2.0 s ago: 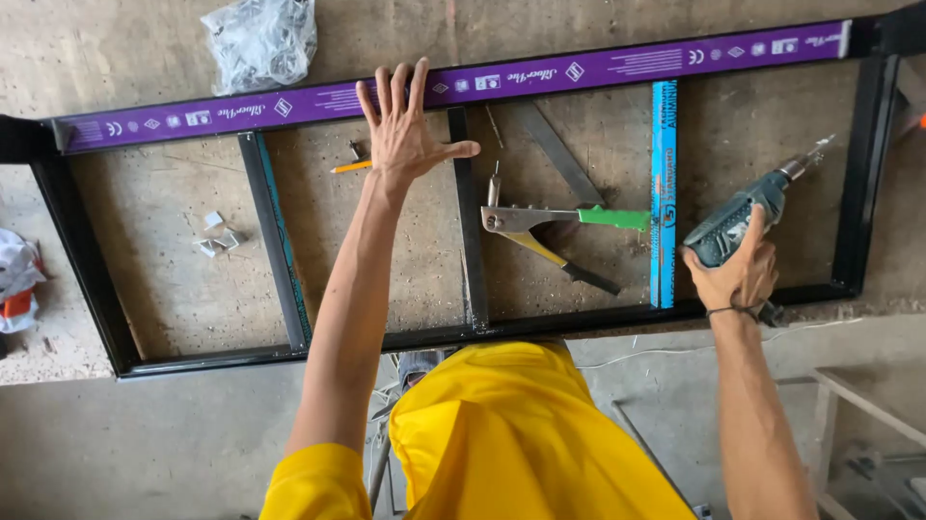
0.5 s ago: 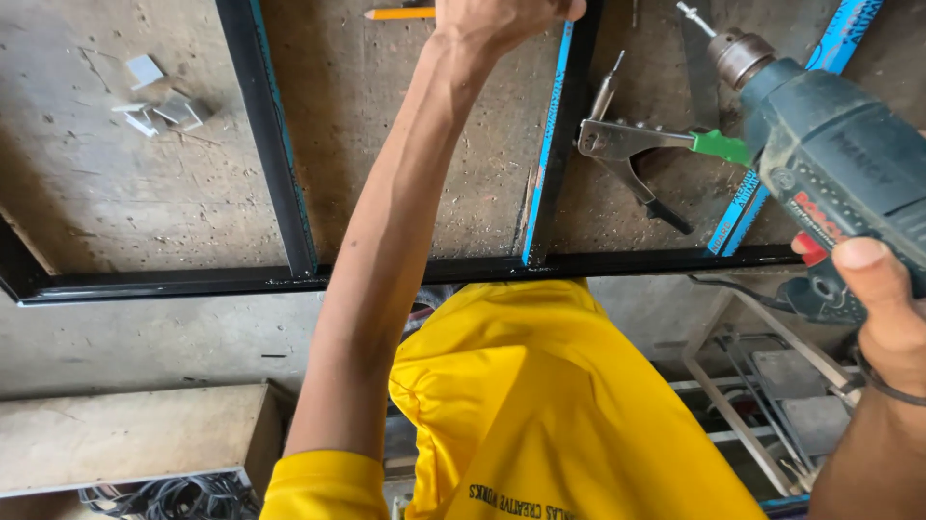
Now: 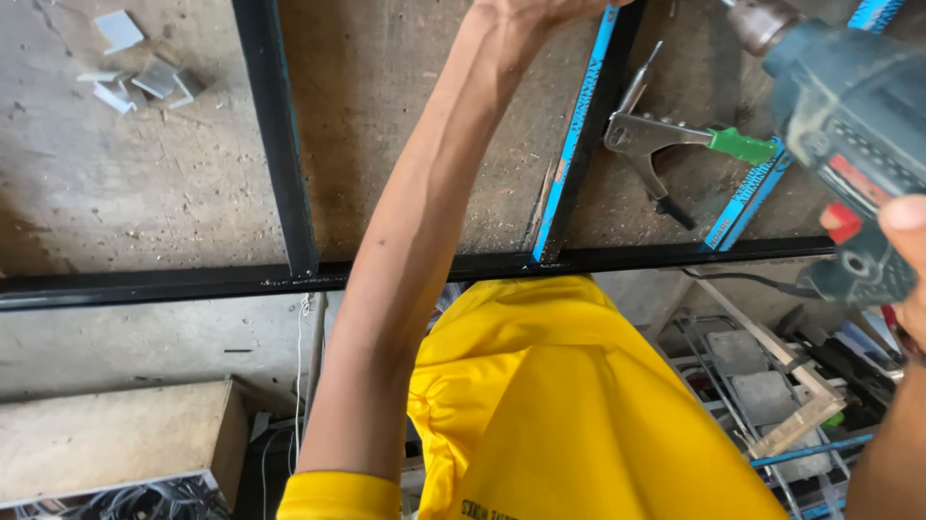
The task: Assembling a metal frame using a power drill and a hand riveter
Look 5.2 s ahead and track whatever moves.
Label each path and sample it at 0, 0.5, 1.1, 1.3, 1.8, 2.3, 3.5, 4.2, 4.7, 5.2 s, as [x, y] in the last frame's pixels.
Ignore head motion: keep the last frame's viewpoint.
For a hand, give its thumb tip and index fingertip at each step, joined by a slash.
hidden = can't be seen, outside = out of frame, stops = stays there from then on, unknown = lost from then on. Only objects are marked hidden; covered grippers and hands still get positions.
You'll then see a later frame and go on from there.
teal power drill: [854, 123] [885, 82] [870, 51] [870, 49] [855, 48] [853, 38] [836, 14] [786, 49] [778, 50] [773, 54]
right hand: [888, 221]/[896, 211] [881, 147]/outside [866, 111]/[923, 2] [864, 109]/[925, 1] [854, 114]/outside [831, 98]/outside [814, 74]/outside [795, 128]/outside [784, 132]/outside [778, 139]/outside

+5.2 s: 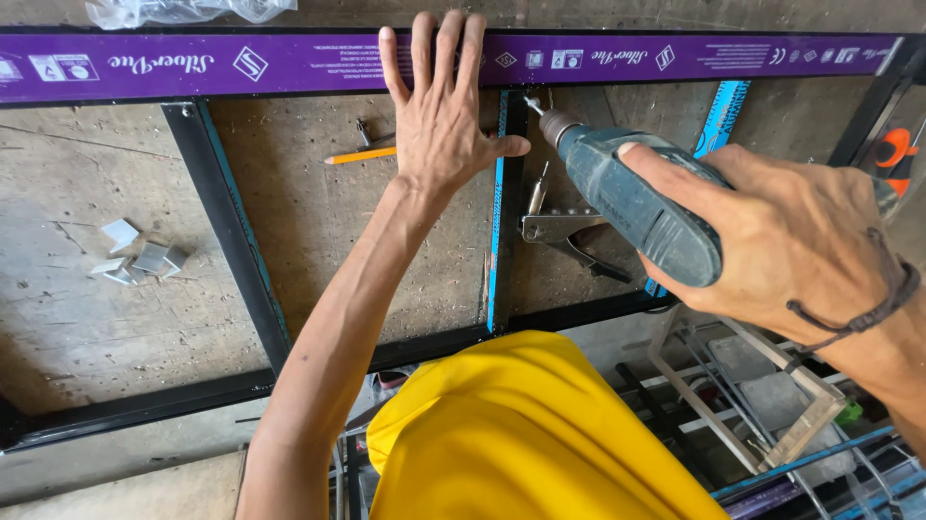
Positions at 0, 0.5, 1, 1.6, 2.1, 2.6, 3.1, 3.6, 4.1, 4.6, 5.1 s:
teal power drill: [631, 196] [627, 197] [627, 195] [628, 189] [630, 186] [621, 170] [717, 212] [768, 234] [755, 218] stops
hand riveter with green grip: [566, 230] [566, 230] [566, 230] [566, 230] [566, 230] [566, 230] [566, 230] [566, 230] [566, 230] [718, 418] [589, 383]
small silver rivet: hidden hidden hidden hidden hidden hidden hidden hidden outside [369, 192] [515, 261]
left hand: [535, 148]/[475, 17] [537, 148]/[476, 15] [535, 146]/[478, 14] [535, 147]/[481, 15] [534, 145]/[481, 13] [535, 145]/[481, 13] [530, 147]/[474, 12] outside outside [375, 186]/[369, 172] [527, 271]/[521, 253]
right hand: [650, 255]/[630, 147] [649, 266]/[622, 153] [661, 256]/[622, 153] [663, 249]/[622, 146] [662, 254]/[623, 151] [650, 234]/[615, 131] unknown

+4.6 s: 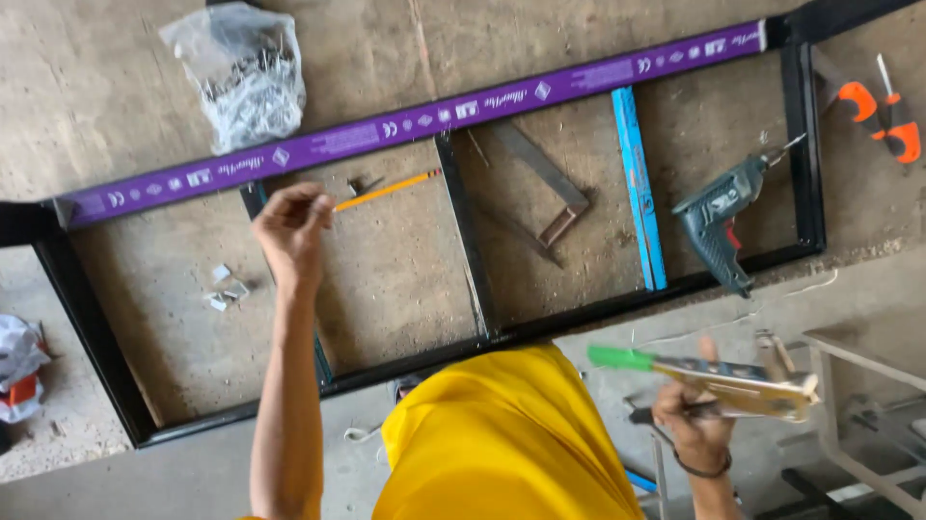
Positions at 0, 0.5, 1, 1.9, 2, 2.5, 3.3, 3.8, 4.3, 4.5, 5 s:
hand riveter with green grip: [723, 387] [637, 420] [656, 327] [560, 267] [541, 254] [534, 177] [506, 162] [509, 158] [510, 156] stops
small silver rivet: [324, 207] [439, 244] [667, 273] hidden hidden hidden hidden hidden hidden hidden hidden
left hand: [327, 202]/[321, 194] [450, 249]/[445, 239] [666, 274]/[656, 252] [566, 288]/[484, 192] [543, 270]/[469, 191] [470, 175]/[395, 105] [472, 173]/[407, 103] stops
right hand: [664, 392]/[709, 346] [623, 431]/[646, 428] [678, 356]/[613, 341] [540, 315]/[536, 329] [534, 315]/[527, 308] [525, 203]/[540, 192] [514, 185]/[518, 158] [520, 169]/[527, 147] [522, 166]/[523, 150] [510, 176]/[532, 155] [509, 182]/[541, 168]

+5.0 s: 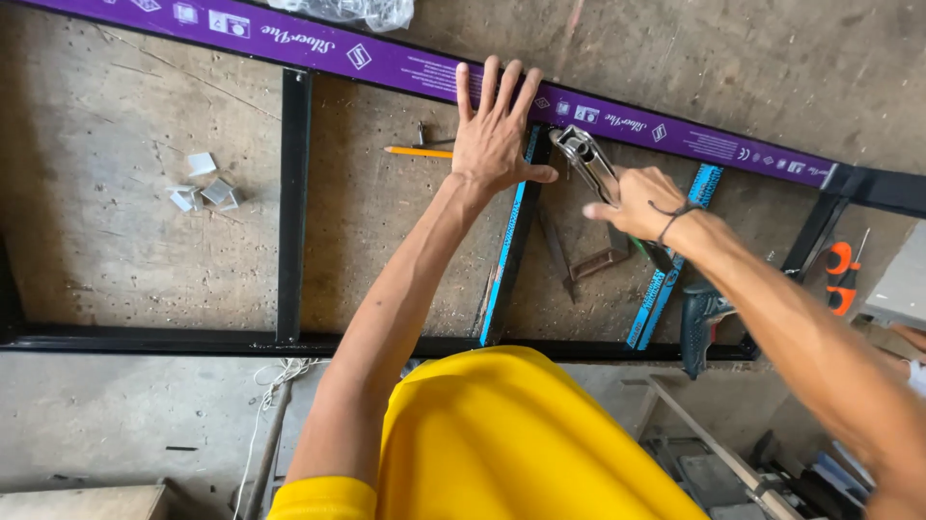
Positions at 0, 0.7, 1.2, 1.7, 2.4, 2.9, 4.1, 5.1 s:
hand riveter with green grip: [596, 173] [594, 172] [597, 175] [609, 182] [649, 364] [666, 456] [802, 269] [802, 269]
black metal crossbar with blue edge: [666, 274] [666, 274] [666, 274] [666, 274] [666, 274] [666, 274] [678, 246] [667, 263]
left hand: [554, 181]/[532, 71] [555, 182]/[533, 71] [553, 181]/[532, 70] [553, 180]/[530, 66] [555, 180]/[533, 71] [517, 113]/[539, 71] [633, 343]/[635, 327] [628, 345]/[627, 344]
right hand: [587, 211]/[626, 215] [564, 195]/[608, 206] [578, 197]/[595, 202] [627, 238]/[615, 222] [623, 384]/[645, 391] [652, 472]/[643, 480] [731, 321]/[734, 308] [634, 344]/[627, 335]

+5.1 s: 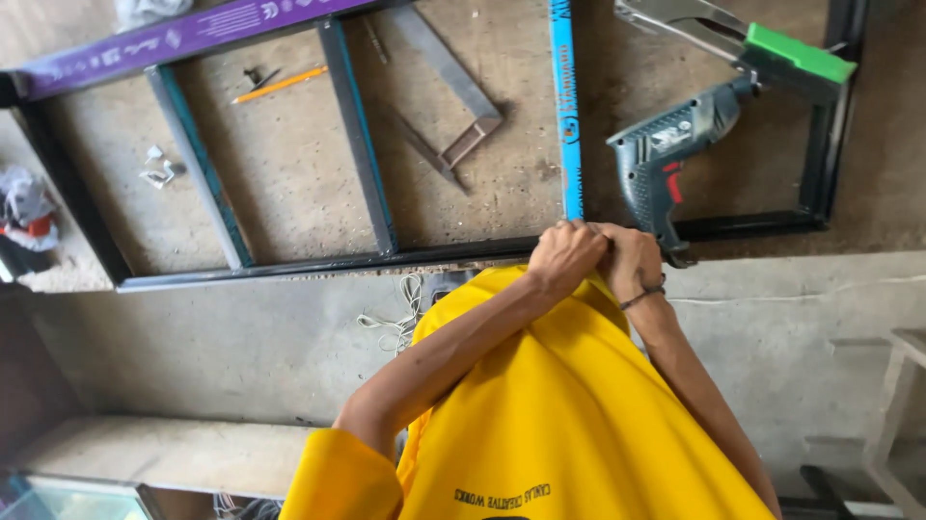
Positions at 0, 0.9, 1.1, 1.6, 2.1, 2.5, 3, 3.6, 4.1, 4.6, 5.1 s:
blue protective film strip: [569, 116] [562, 43] [546, 9] [277, 239] [368, 372] hidden hidden hidden hidden hidden hidden
black metal crossbar with blue edge: [567, 116] [564, 94] [566, 96] [566, 106] [572, 101] [559, 108] [536, 116] [559, 109] stops
left hand: [585, 239]/[584, 238] [576, 134]/[579, 141] outside/[502, 2] [227, 292]/[233, 298] [353, 351]/[352, 350] [332, 302]/[332, 302] [477, 226]/[481, 221] [562, 183]/[583, 183] [571, 189]/[588, 182] [555, 256]/[594, 177] [562, 250]/[585, 190]
right hand: [596, 236]/[586, 228] [573, 192]/[587, 187] [577, 190]/[589, 195] [568, 205]/[593, 184] [576, 206]/[609, 182] [576, 210]/[606, 195] [625, 207]/[633, 190] [593, 242]/[595, 228] [596, 240]/[595, 225] [594, 241]/[598, 228] [602, 177]/[698, 110]

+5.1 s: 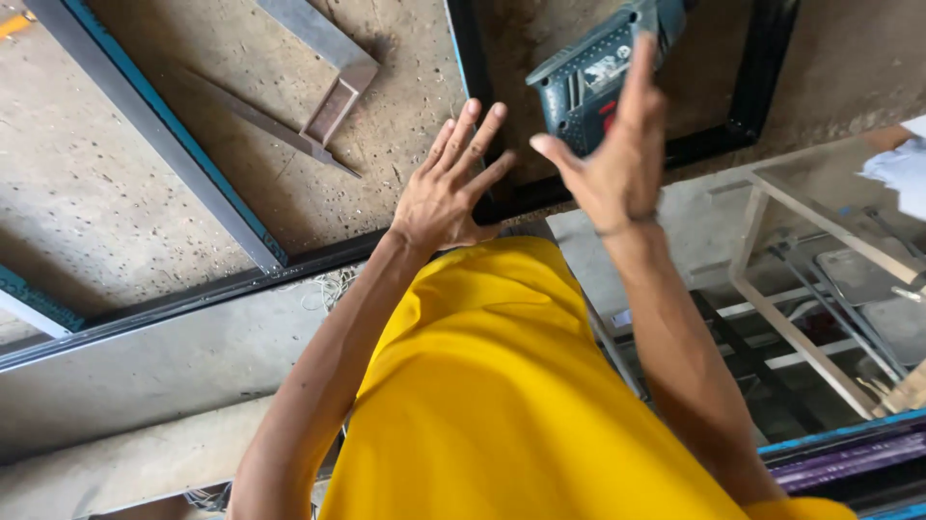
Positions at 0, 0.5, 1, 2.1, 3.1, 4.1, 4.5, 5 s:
teal power drill: [600, 72] [753, 215] [625, 337] [600, 316] [586, 312] [552, 305] [552, 303] [565, 294]
right hand: [538, 140]/[654, 41] [680, 282]/[795, 236] [627, 402]/[662, 321] [599, 378]/[630, 299] [574, 366]/[608, 294] [539, 349]/[552, 266] [542, 347]/[548, 265] [563, 345]/[553, 253]

